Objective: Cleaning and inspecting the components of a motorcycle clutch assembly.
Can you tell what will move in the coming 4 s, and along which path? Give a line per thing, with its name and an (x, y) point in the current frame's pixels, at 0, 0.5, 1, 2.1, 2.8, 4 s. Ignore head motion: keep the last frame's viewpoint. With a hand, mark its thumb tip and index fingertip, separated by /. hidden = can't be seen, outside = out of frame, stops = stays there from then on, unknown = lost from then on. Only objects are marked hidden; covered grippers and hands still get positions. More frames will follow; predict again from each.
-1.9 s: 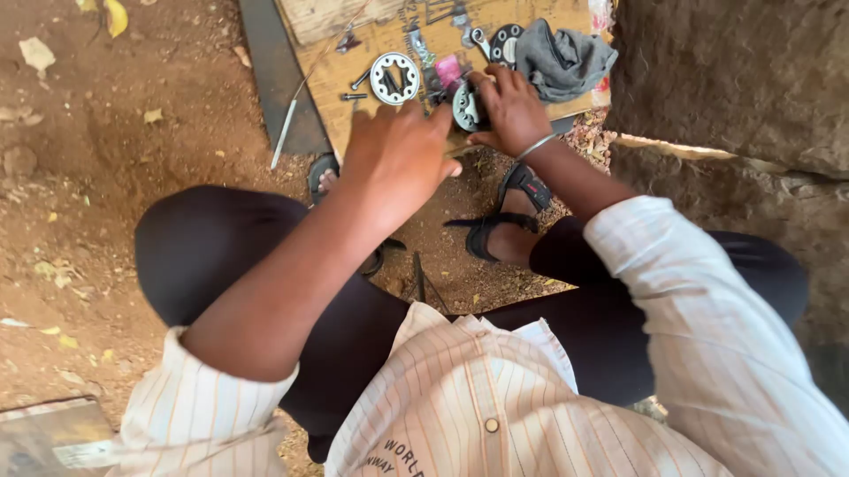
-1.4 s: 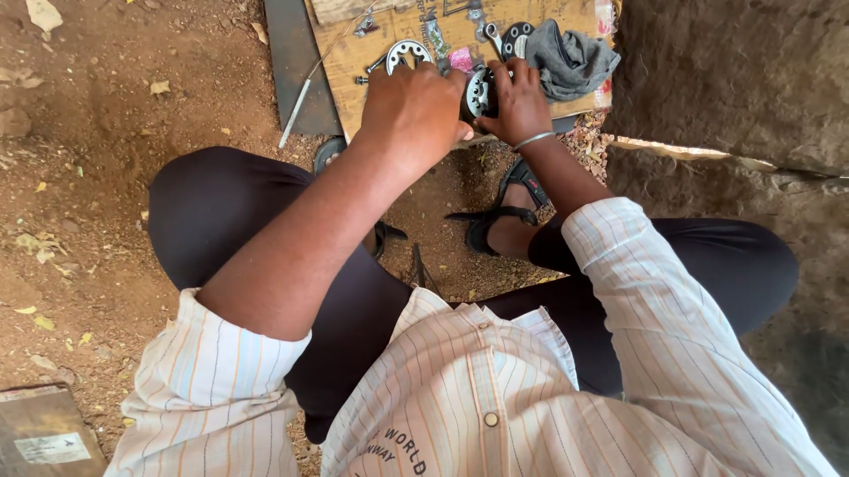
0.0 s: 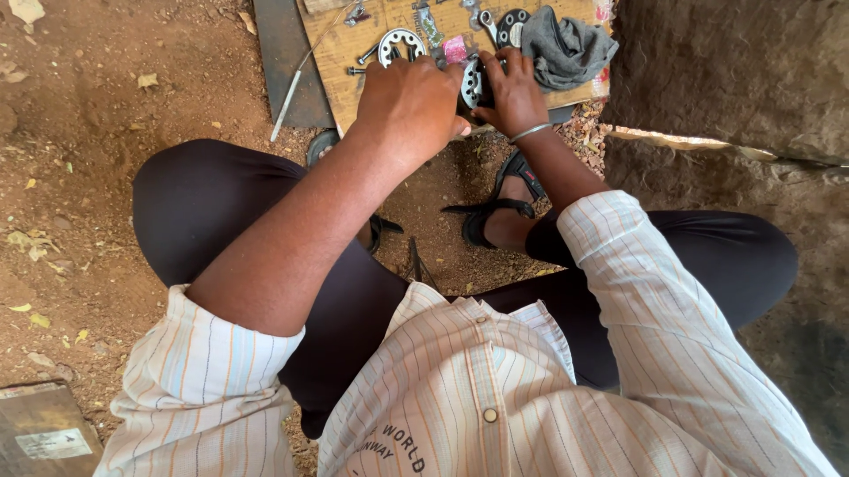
black housing with silver gear face: (476, 83) (480, 88) (480, 88) (489, 84) (478, 110) (471, 106)
left hand: (467, 134)/(440, 85) (468, 127)/(440, 78) (469, 124)/(441, 75) (460, 117)/(437, 81) (477, 108)/(461, 105) (454, 75)/(451, 81)
right hand: (477, 116)/(484, 51) (481, 99)/(493, 57) (483, 102)/(491, 73) (486, 98)/(491, 66) (479, 103)/(497, 96) (470, 99)/(478, 109)

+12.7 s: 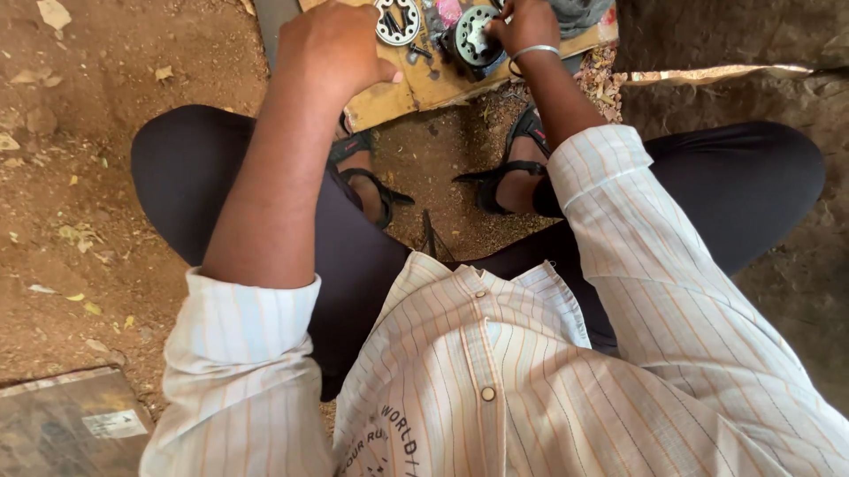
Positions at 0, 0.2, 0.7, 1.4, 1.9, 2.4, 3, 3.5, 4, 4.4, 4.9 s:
grey cloth rag: (581, 13) (581, 13) (581, 13) (581, 13) (581, 13) outside outside (654, 4) (526, 185) (494, 205) (484, 201)
black housing with silver gear face: (478, 38) (475, 39) (470, 38) (481, 46) (481, 46) (481, 46) (481, 46) (481, 46) (481, 46) (481, 46) (459, 57)
left hand: (394, 78)/(362, 27) (413, 40)/outside (423, 36)/(379, 4) (430, 11)/(400, 1) (413, 29)/outside (407, 31)/outside (413, 5)/outside (425, 24)/outside (488, 197)/(485, 108) (482, 228)/(481, 197) (468, 216)/(471, 210)
right hand: (484, 27)/(505, 21) (481, 36)/(503, 24) (480, 33)/(507, 6) (545, 31)/(558, 37) (529, 78)/(547, 71) (545, 31)/outside outside outside (523, 143)/(526, 128) (513, 154)/(516, 116) (459, 102)/(478, 16)

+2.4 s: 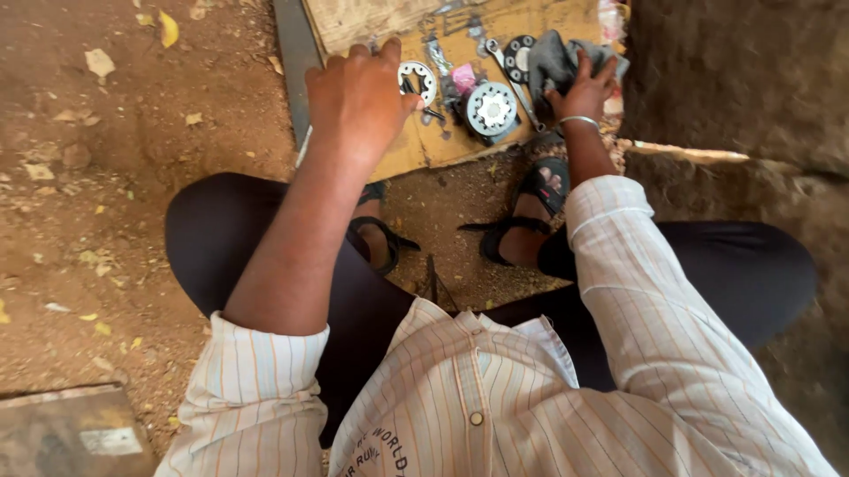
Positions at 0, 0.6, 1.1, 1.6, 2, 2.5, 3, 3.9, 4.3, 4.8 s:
grey cloth rag: (562, 64) (614, 41) (651, 107) (521, 264) (489, 270) (479, 259) (486, 252) stops
black housing with silver gear face: (490, 110) (490, 110) (490, 110) (490, 110) (490, 110) (464, 116) (464, 118) stops
left hand: (418, 103)/(388, 44) (426, 82)/(395, 27) (436, 98)/(413, 49) (482, 258)/(486, 174) (474, 283)/(475, 251) (462, 268)/(465, 261) (465, 270)/(470, 257) (462, 271)/(471, 253) stops
right hand: (548, 95)/(583, 50) (637, 34)/(648, 26) (693, 73)/(708, 72) (520, 210)/(524, 194) (510, 218)/(515, 181) (461, 155)/(486, 80) (452, 152)/(474, 84) (454, 150)/(468, 92) stops

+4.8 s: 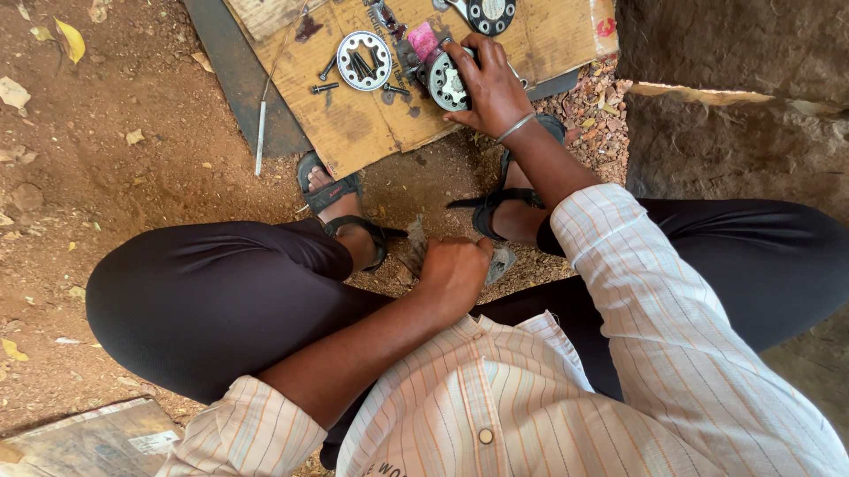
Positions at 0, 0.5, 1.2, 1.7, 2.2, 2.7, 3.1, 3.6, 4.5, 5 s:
grey cloth rag: (486, 262) (488, 266) (495, 267) (492, 267) (488, 266) (482, 260) (484, 259) (483, 252) (471, 225) (423, 234)
black housing with silver gear face: (451, 82) (456, 85) (463, 81) (462, 79) (488, 70) stops
left hand: (462, 277)/(471, 253) (464, 279)/(473, 256) (476, 272)/(479, 260) (473, 272)/(476, 258) (470, 267)/(472, 257) (465, 263)/(467, 252) (466, 269)/(472, 248) (468, 273)/(469, 248) (474, 244)/(464, 205) (436, 220)/(408, 198)

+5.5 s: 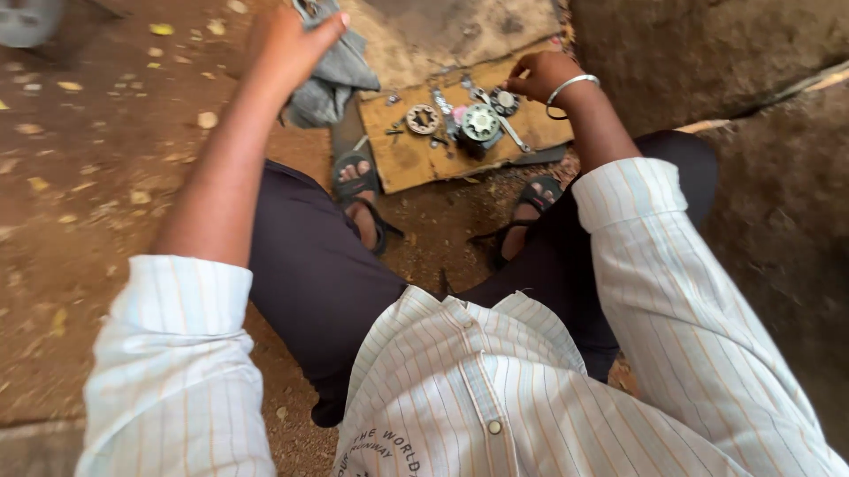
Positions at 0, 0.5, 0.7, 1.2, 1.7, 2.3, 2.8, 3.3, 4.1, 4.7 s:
grey cloth rag: (332, 69) (377, 76) (385, 73) (391, 80) (398, 88) (402, 90) stops
black housing with silver gear face: (479, 127) (495, 121) (494, 129) (499, 127) (500, 129) (502, 131) (503, 128) (501, 127) (501, 124) (503, 120)
left hand: (345, 21)/(314, 21) (389, 48)/(361, 60) (395, 39)/(359, 43) (400, 55)/(357, 72) (407, 61)/(365, 74) (407, 58)/(367, 49) (409, 57)/(369, 50) stops
right hand: (504, 86)/(516, 78) (480, 134)/(499, 83) (476, 139)/(489, 84) (478, 136)/(492, 86) (480, 135)/(493, 89) (481, 137)/(490, 91) (482, 135)/(489, 91) (484, 136)/(485, 88) stops

